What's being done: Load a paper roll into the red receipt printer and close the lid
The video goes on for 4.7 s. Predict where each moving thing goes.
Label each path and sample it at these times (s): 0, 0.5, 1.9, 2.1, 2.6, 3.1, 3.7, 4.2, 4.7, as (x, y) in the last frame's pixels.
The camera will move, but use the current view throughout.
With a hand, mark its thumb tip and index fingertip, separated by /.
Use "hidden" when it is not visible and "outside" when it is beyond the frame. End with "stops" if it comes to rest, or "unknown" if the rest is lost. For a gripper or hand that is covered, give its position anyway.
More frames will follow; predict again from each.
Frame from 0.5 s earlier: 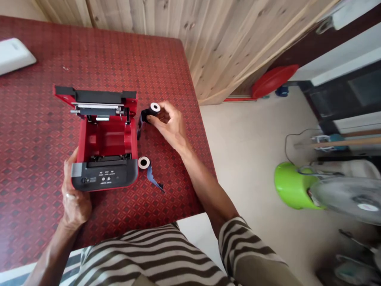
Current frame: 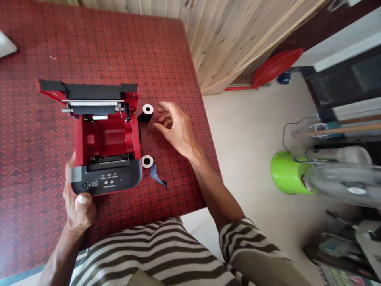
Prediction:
red and black receipt printer: hidden hidden (110, 145) (110, 145) (111, 147) (117, 152) stops
black paper roll with white end: (148, 163) (149, 159) (107, 151) (110, 151) (111, 150) hidden hidden hidden hidden
right hand: (155, 126)/(155, 111) (148, 164)/(141, 159) (103, 183)/(104, 167) (110, 178)/(112, 175) (112, 174)/(121, 179) (124, 178)/(116, 182) (121, 177)/(116, 180) (153, 179)/(153, 174) (150, 181)/(147, 174)

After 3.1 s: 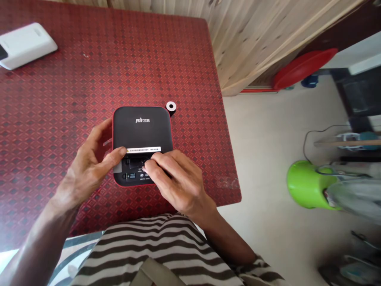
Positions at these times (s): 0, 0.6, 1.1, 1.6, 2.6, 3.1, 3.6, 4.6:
red and black receipt printer: (142, 143) (143, 143) (142, 144) (143, 144) (140, 131) (140, 134) stops
black paper roll with white end: (171, 108) (171, 108) (171, 108) (171, 108) (171, 108) (171, 108) (171, 108) (205, 114)
black paper roll with white end: hidden hidden hidden hidden hidden (177, 144) (184, 152) (181, 152)
left hand: (127, 149)/(119, 119) (129, 149)/(121, 119) (120, 175)/(116, 146) (120, 164)/(122, 147) (114, 171)/(116, 147) (113, 170)/(115, 147) unknown
right hand: (153, 165)/(146, 169) (150, 165)/(147, 167) (180, 169)/(181, 165) (175, 171)/(174, 165) unknown

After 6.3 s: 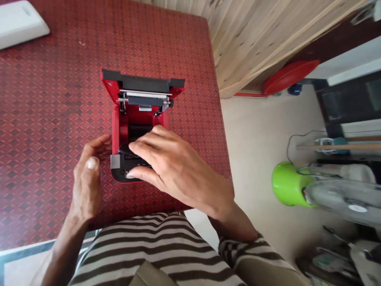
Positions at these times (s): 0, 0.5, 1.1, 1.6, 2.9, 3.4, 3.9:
red and black receipt printer: (141, 126) (141, 126) (145, 138) (146, 139) (146, 134) (141, 126) (138, 126)
black paper roll with white end: (139, 133) (147, 135) hidden hidden (152, 134) (138, 133) (135, 131)
right hand: (129, 167)/(133, 155) (152, 153)/(141, 154) (159, 168)/(152, 162) (159, 164)/(149, 164) (175, 163)/(169, 157) (139, 125)/(135, 130) (139, 124)/(134, 130)

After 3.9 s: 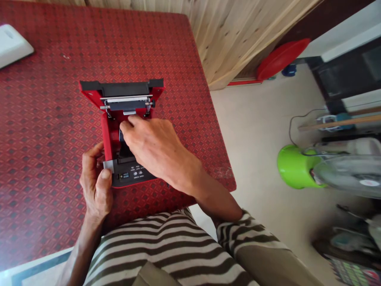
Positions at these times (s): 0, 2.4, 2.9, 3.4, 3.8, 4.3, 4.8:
black paper roll with white end: (125, 137) (163, 114) stops
black paper roll with white end: hidden (134, 146) (126, 136) (128, 137) (130, 138) (132, 142) (134, 139)
right hand: (127, 130)/(125, 135) (143, 148)/(132, 141) (136, 135)/(129, 142) unknown

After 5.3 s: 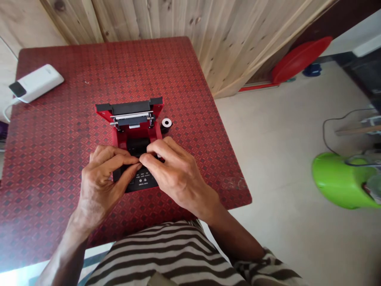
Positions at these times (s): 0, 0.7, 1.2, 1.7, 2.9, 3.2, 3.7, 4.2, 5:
red and black receipt printer: (135, 141) (139, 148) (139, 151) (139, 151) (138, 144) (136, 143) (133, 144) (132, 144) (138, 145)
black paper roll with white end: (138, 147) (139, 162) hidden hidden (139, 144) (139, 144) (132, 145) (148, 147) (174, 150)
left hand: (137, 165)/(139, 163) (121, 121)/(117, 111) (131, 153)/(127, 136) (113, 155)/(118, 138) (120, 170)/(118, 152) (123, 178)/(116, 151) (141, 193)/(113, 151) (148, 191)/(114, 152) (146, 190)/(114, 151)
right hand: (147, 159)/(143, 165) (153, 177)/(147, 175) (154, 173)/(146, 175) (153, 175)/(144, 173) (176, 170)/(172, 164) (154, 159)/(141, 157) (134, 140)/(131, 143) unknown

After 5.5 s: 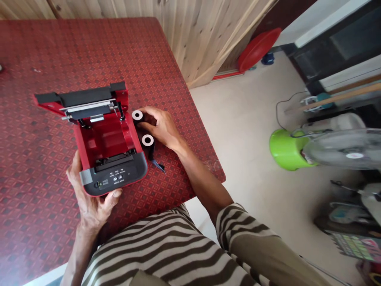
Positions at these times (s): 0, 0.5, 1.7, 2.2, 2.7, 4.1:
red and black receipt printer: (107, 143) hidden (98, 142) (97, 143) (106, 141) (109, 150)
black paper roll with white end: (138, 118) (124, 162) (107, 144) (97, 149) (102, 147) hidden
right hand: (139, 125)/(134, 114) (125, 175)/(116, 157) (108, 138)/(112, 143) (108, 174)/(106, 174) (114, 171)/(115, 178) (144, 165)/(136, 161)

